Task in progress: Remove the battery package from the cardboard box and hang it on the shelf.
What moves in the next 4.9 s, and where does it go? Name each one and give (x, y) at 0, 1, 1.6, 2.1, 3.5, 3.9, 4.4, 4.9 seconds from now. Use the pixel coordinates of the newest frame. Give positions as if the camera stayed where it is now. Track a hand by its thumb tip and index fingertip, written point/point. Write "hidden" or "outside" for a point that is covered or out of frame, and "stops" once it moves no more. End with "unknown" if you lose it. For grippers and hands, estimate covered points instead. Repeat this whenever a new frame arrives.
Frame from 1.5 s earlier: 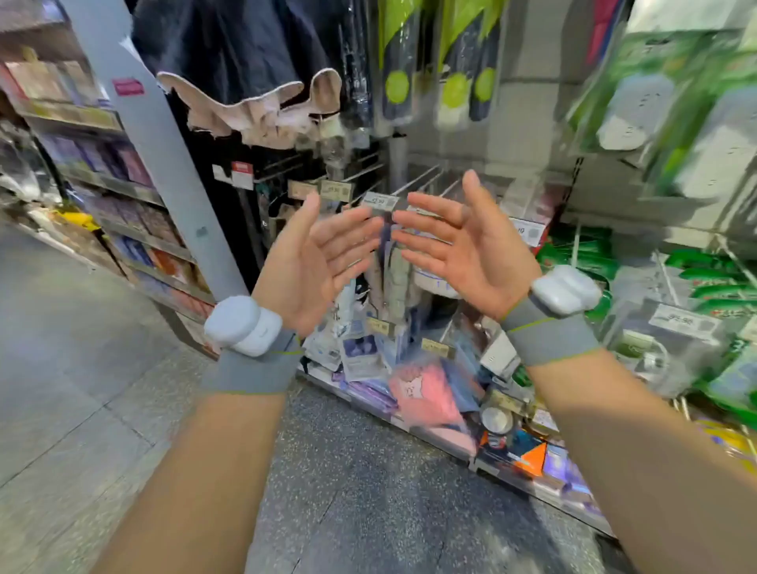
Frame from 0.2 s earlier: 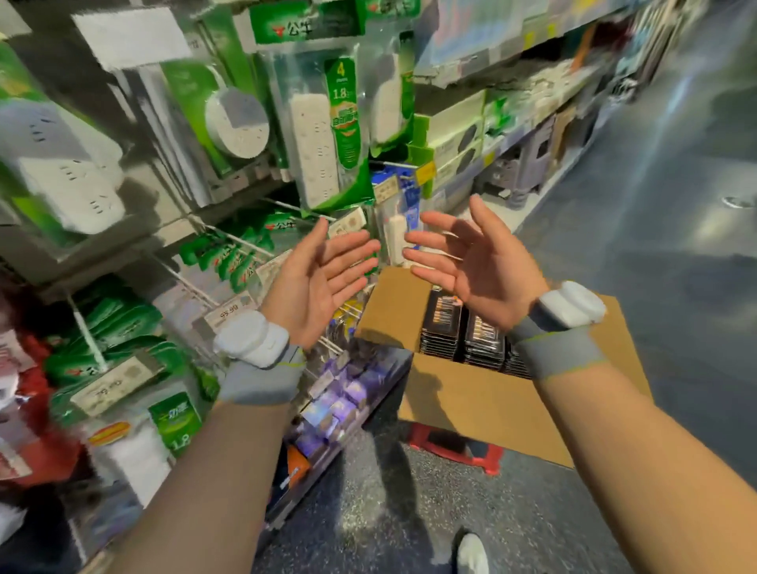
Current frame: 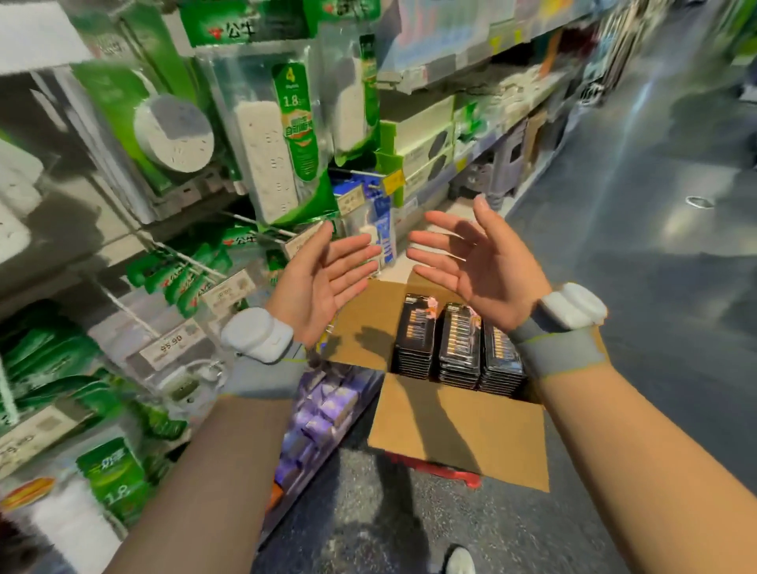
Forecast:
black Duracell AAA battery pack: (416, 324) (416, 324) (416, 324) (422, 323) (393, 316) (392, 321) (405, 319) hidden
black Duracell AA battery pack: hidden hidden hidden hidden (422, 322) (424, 321) (438, 307) (411, 314)
left hand: (332, 224)/(375, 240) (406, 225)/(420, 236) (418, 293)/(424, 296) (416, 305)/(426, 314) (406, 311)/(400, 304) (404, 315)/(399, 311) (410, 304)/(411, 309) (418, 298)/(414, 306)
right hand: (471, 200)/(425, 219) (472, 217)/(452, 226) (453, 293)/(444, 306) (436, 306)/(436, 324) (433, 322)/(440, 324) (433, 321)/(435, 319) (452, 305)/(450, 302) (428, 306)/(430, 313)

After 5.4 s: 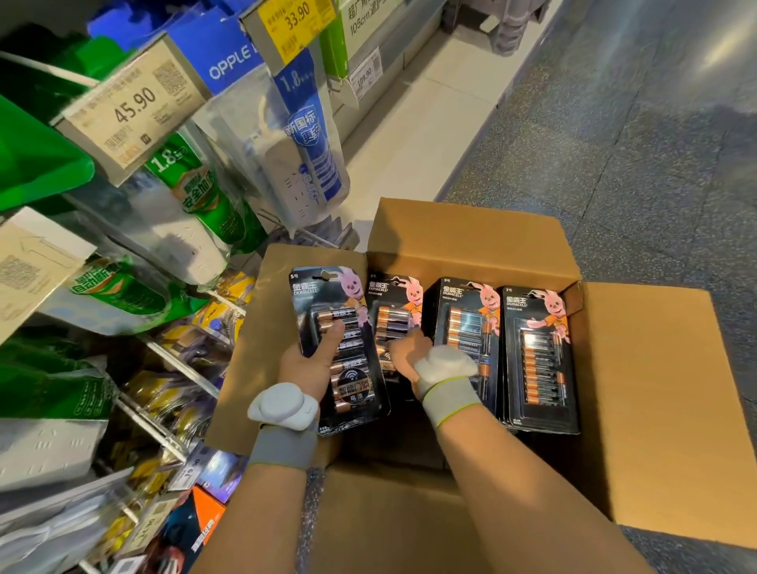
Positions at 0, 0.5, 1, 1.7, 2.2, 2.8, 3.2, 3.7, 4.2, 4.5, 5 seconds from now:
black Duracell AAA battery pack: hidden hidden hidden (284, 351) (227, 428) outside hidden hidden hidden hidden hidden
black Duracell AA battery pack: (339, 349) (336, 350) (346, 355) (303, 361) hidden hidden hidden hidden hidden hidden hidden
black Duracell AA battery pack: (395, 331) (392, 326) (414, 314) (349, 346) (303, 405) outside hidden hidden hidden hidden hidden
left hand: (340, 319)/(334, 332) (340, 325)/(334, 332) (352, 325)/(344, 333) (293, 308)/(322, 350) (201, 395)/(241, 397) outside unknown
right hand: (396, 341)/(401, 345) (387, 330)/(412, 321) (429, 307)/(422, 294) (327, 327)/(356, 314) (281, 401)/(307, 368) unknown

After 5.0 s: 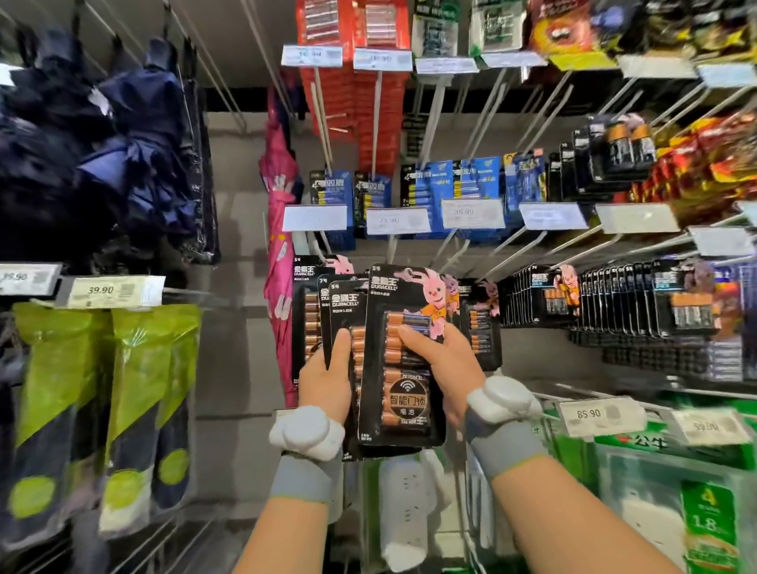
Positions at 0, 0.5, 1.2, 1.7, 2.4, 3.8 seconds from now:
black Duracell AA battery pack: (352, 367) (342, 361) (325, 364) (332, 356) (339, 350) (375, 350)
black Duracell AA battery pack: (403, 356) (397, 314) (399, 323) (395, 319) (396, 322) hidden
left hand: (342, 329)/(359, 343) (313, 323)/(330, 345) (299, 324)/(315, 346) (302, 319)/(317, 343) (311, 315)/(324, 335) (351, 316)/(360, 326)
right hand: (398, 330)/(400, 322) (384, 281)/(396, 276) (385, 294)/(394, 299) (398, 322)/(402, 327) (396, 324)/(421, 319) (380, 292)/(382, 307)

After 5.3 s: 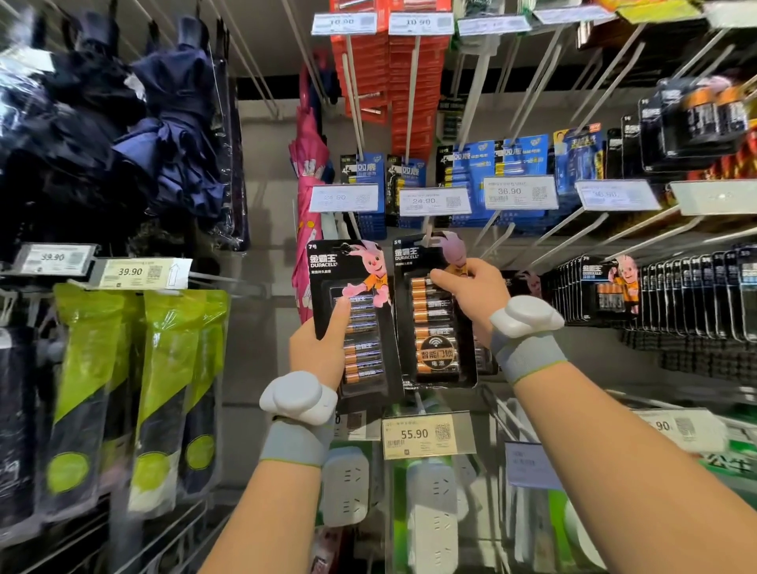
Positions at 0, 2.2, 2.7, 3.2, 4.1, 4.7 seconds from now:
black Duracell AAA battery pack: (354, 323) (378, 327) (371, 326) (379, 324) (430, 306) (437, 303)
left hand: (346, 297)/(354, 316) (371, 303)/(379, 318) (363, 302)/(370, 317) (372, 300)/(379, 315) (397, 295)/(413, 306) (401, 285)/(421, 293)
right hand: (429, 271)/(439, 275) (437, 313)/(460, 303) unknown

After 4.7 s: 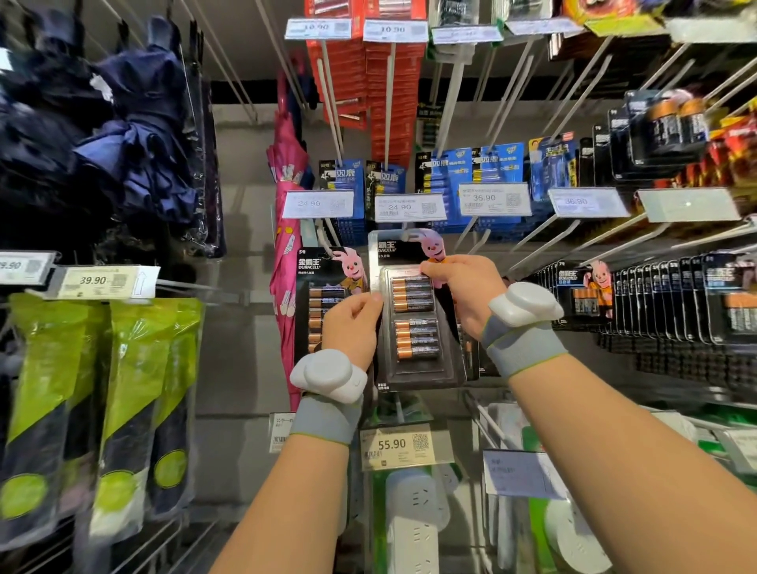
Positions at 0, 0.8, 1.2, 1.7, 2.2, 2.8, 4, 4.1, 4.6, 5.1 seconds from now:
black Duracell AAA battery pack: (414, 310) (407, 316) (407, 317) (404, 318) (402, 317) (401, 317) (401, 324) (401, 324) (401, 324) hidden
left hand: (378, 292)/(397, 300) (378, 319)/(386, 311) (397, 329)/(370, 302) (401, 340)/(373, 317) (403, 345)/(377, 324) (406, 345)/(373, 323) (428, 373)/(437, 360) (448, 396)/(458, 382) (616, 554)/(625, 541) outside
right hand: (414, 268)/(416, 276) (411, 320)/(412, 305) (409, 319)/(415, 305) (409, 320)/(422, 312) (414, 317)/(432, 304) (412, 319)/(428, 286) (490, 361)/(485, 369) (512, 382)/(507, 383) (689, 543)/(684, 539) outside

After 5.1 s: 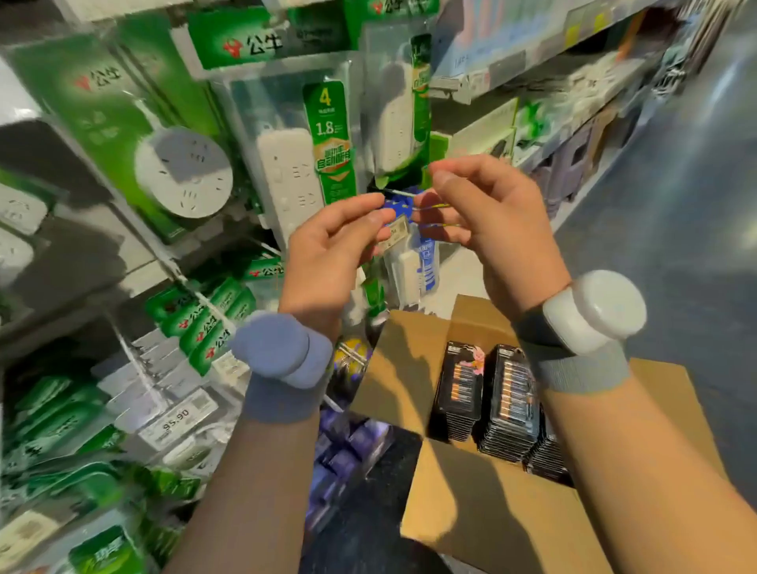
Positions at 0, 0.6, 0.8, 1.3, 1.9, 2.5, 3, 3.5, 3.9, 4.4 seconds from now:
black Duracell AAA battery pack: (461, 379) (461, 379) (461, 379) (461, 379) (462, 375) (462, 369) (461, 362) (433, 360) (424, 367) (424, 373)
left hand: (379, 214)/(387, 197) (463, 275)/(471, 263) (456, 293)/(461, 285) (462, 354)/(464, 347) (454, 375)/(446, 381) (456, 382)/(448, 388) (478, 352)/(463, 364) (442, 355)/(438, 356) (433, 362)/(430, 359) (434, 369)/(431, 365)
right hand: (435, 178)/(430, 172) (502, 254)/(495, 252) (507, 275)/(500, 273) (494, 343)/(490, 337) (466, 385)/(477, 386) (479, 383)/(476, 380) (480, 375)/(472, 367) (476, 385)/(472, 382) (465, 388)/(474, 393) (471, 381)/(474, 385)

